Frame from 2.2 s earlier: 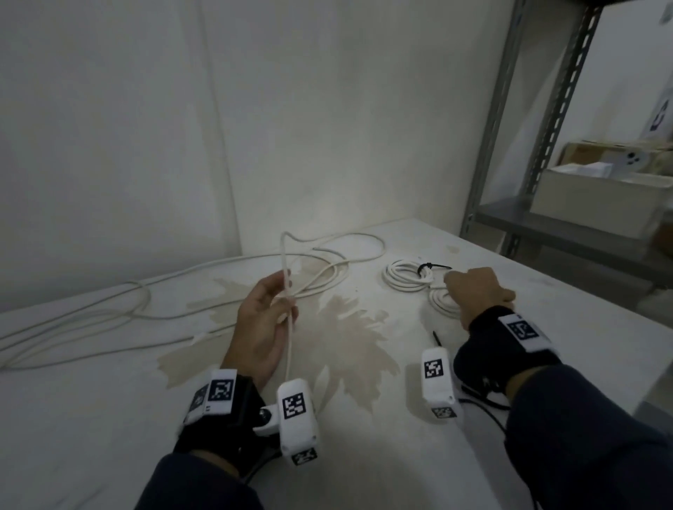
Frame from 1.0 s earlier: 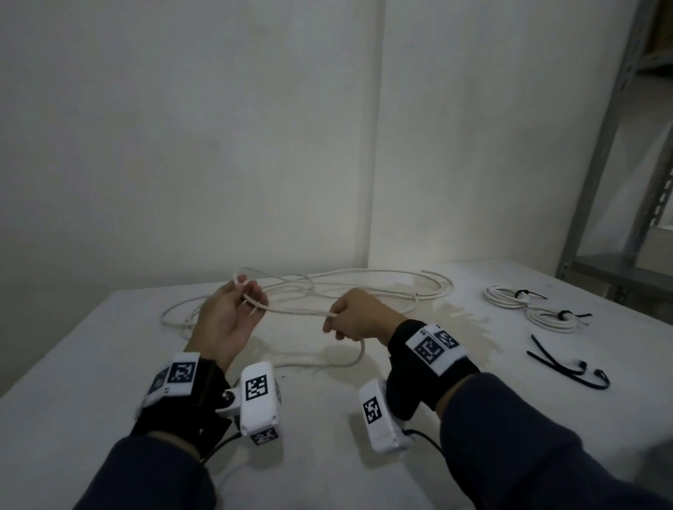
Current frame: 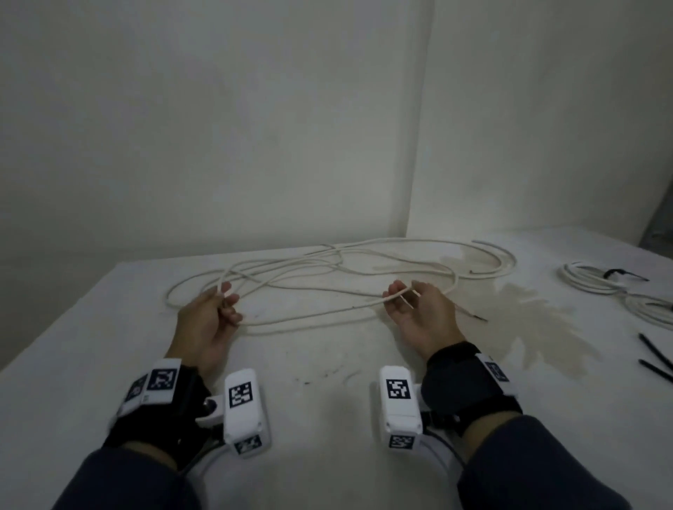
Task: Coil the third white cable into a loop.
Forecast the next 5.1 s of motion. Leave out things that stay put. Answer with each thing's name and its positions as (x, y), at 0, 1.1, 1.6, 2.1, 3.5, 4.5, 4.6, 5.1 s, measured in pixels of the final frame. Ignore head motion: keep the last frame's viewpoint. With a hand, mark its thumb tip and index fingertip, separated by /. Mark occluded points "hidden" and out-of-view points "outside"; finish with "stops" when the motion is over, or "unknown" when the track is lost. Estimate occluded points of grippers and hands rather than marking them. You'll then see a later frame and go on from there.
white cable: (310, 314) (347, 309) (336, 345) (340, 357) (330, 302) (325, 333) (324, 334) (328, 320)
left hand: (223, 297)/(232, 287) (301, 296)/(314, 295) (298, 295)/(311, 291) (347, 335)/(349, 322) (325, 299)/(333, 291) (307, 287)/(318, 283) (317, 289)/(329, 281) (314, 294)/(335, 300)
right hand: (402, 288)/(401, 280) (394, 268)/(386, 272) (359, 271)/(355, 286) (332, 317)/(353, 299) (350, 291)/(354, 273) (338, 302)/(347, 307) (333, 310)/(342, 315) (339, 325)/(326, 306)

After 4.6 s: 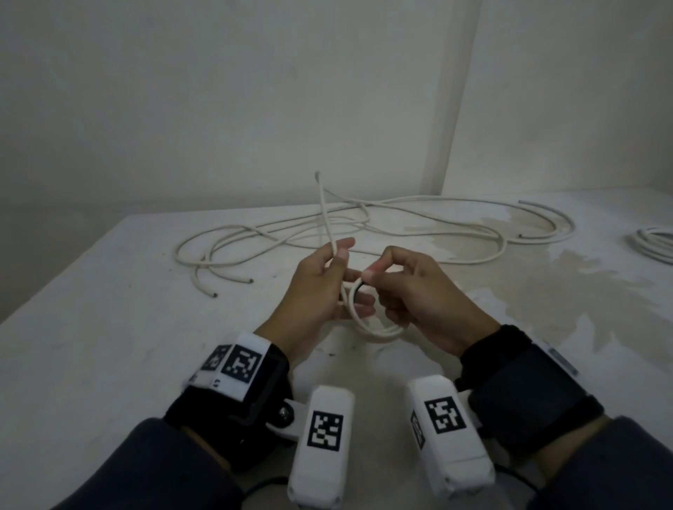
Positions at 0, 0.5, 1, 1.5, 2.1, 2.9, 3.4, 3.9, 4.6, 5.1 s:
white cable: (352, 300) (356, 284) (362, 302) (362, 284) (368, 254) (363, 250) (378, 266) (373, 262) (366, 270) (366, 264)
left hand: (345, 246)/(359, 238) (340, 254)/(364, 261) (366, 250)/(376, 278) (383, 256)/(384, 268) (363, 209)/(363, 224) (371, 282)/(373, 288) (365, 255)/(374, 242) (364, 248)/(386, 238) (360, 238)/(369, 252) (346, 224)/(345, 234)
right hand: (364, 272)/(375, 279) (370, 291)/(355, 267) (363, 273)/(372, 278) (362, 277)/(352, 228) (375, 244)/(370, 248) (403, 213)/(394, 232) (411, 228)/(401, 248) (387, 239)/(393, 228) (366, 281)/(383, 244) (377, 242)/(380, 256)

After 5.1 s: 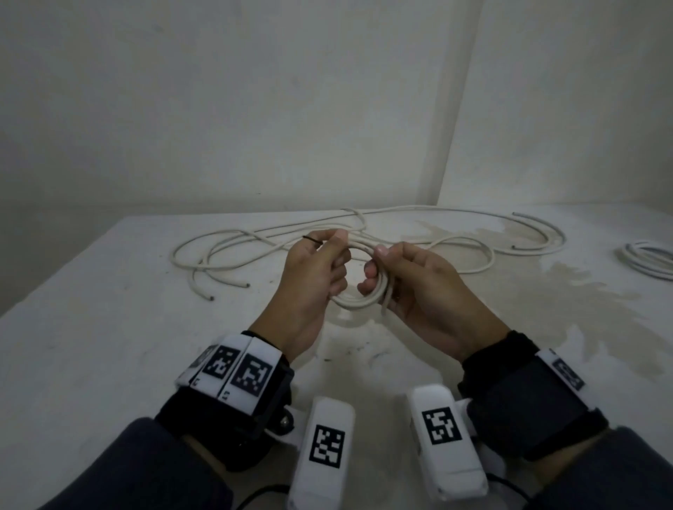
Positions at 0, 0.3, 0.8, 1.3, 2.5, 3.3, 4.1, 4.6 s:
white cable: (363, 271) (356, 270) (360, 268) (354, 253) (364, 261) (390, 261) (360, 271) (360, 277)
left hand: (344, 232)/(343, 241) (338, 231)/(338, 237) (336, 238)/(352, 248) (367, 293)/(384, 289) (344, 244)/(356, 221) (349, 268)/(363, 260) (341, 246)/(360, 235) (359, 235)/(375, 249)
right hand: (375, 250)/(377, 264) (375, 248)/(351, 262) (389, 238)/(380, 257) (395, 229)/(386, 245) (397, 237)/(387, 252) (430, 238)/(414, 237) (385, 251)/(382, 262) (372, 259)/(381, 206)

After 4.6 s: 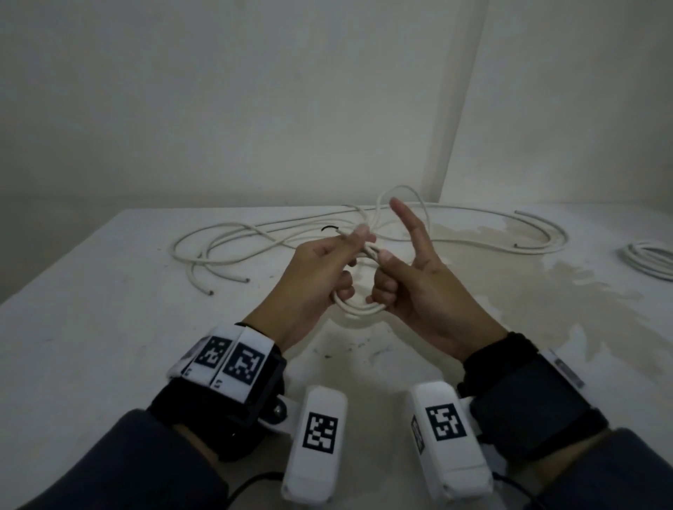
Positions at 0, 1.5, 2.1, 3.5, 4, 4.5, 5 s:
white cable: (363, 273) (375, 267) (365, 279) (373, 252) (405, 223) (403, 224) (378, 253)
left hand: (362, 231)/(377, 245) (357, 273)/(379, 241) (362, 250)/(371, 269) (354, 194)/(356, 242) (382, 249)/(400, 303) (382, 273)/(381, 263) (354, 227)/(348, 204)
right hand: (375, 256)/(385, 201) (394, 248)/(379, 239) (373, 255)/(372, 245) (370, 236)/(366, 253) (444, 193)/(439, 217) (438, 196)/(432, 216) (413, 223)/(406, 224)

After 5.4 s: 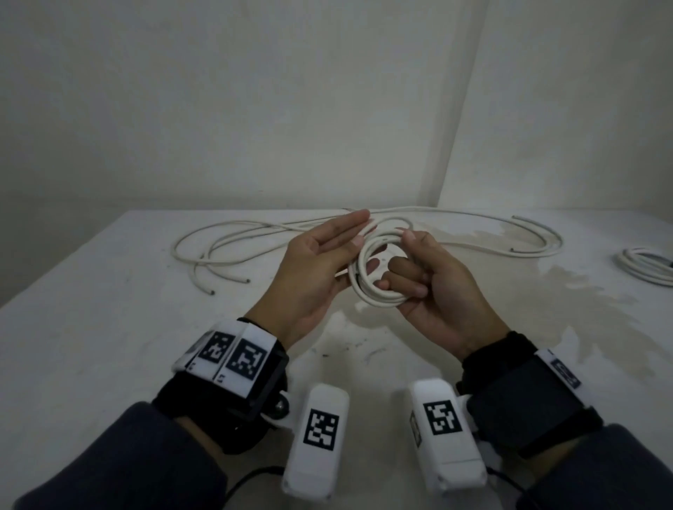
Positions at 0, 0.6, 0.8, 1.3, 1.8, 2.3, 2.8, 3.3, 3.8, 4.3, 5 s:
white cable: (376, 265) (375, 274) (371, 274) (351, 241) (358, 201) (337, 207) (367, 231) (357, 234) (346, 240) (361, 258) (352, 268)
left hand: (362, 239)/(371, 216) (376, 241)/(389, 232) (378, 240)/(391, 237) (352, 216)/(365, 209) (351, 177)/(363, 165) (324, 171)/(337, 161) (372, 222)/(360, 233) (339, 237)/(356, 211) (330, 234)/(346, 228) (347, 246)/(358, 245) (355, 230)/(363, 246)
right hand: (404, 233)/(403, 241) (389, 241)/(383, 253) (381, 239)/(373, 251) (353, 238)/(365, 240) (362, 184)/(373, 195) (342, 177)/(333, 188) (405, 197)/(393, 226) (390, 213)/(365, 228) (367, 221)/(346, 244) (375, 235)/(363, 219) (388, 227)/(374, 233)

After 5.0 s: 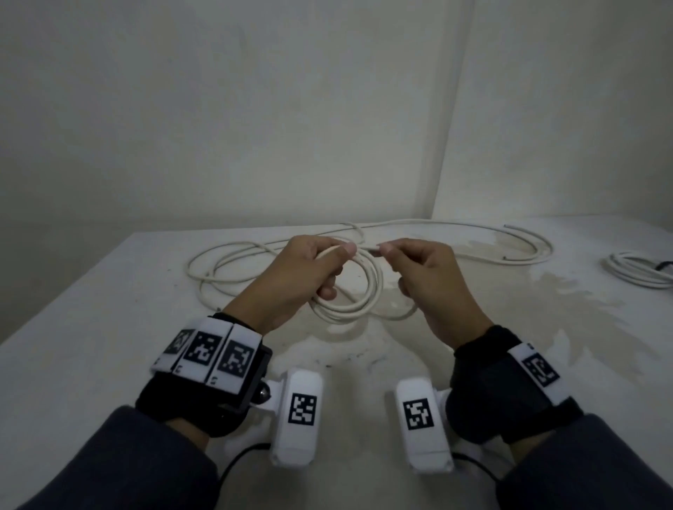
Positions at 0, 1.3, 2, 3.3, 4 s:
white cable: (350, 282) (365, 275) (402, 246) (370, 275) (372, 278)
left hand: (352, 246)/(360, 261) (356, 233)/(360, 243) (363, 262)/(369, 302) (344, 258)/(364, 250) (342, 264)/(349, 256)
right hand: (383, 242)/(370, 248) (391, 222)/(359, 265) (446, 213)/(431, 239) (398, 235)/(376, 246) (401, 239)/(379, 250)

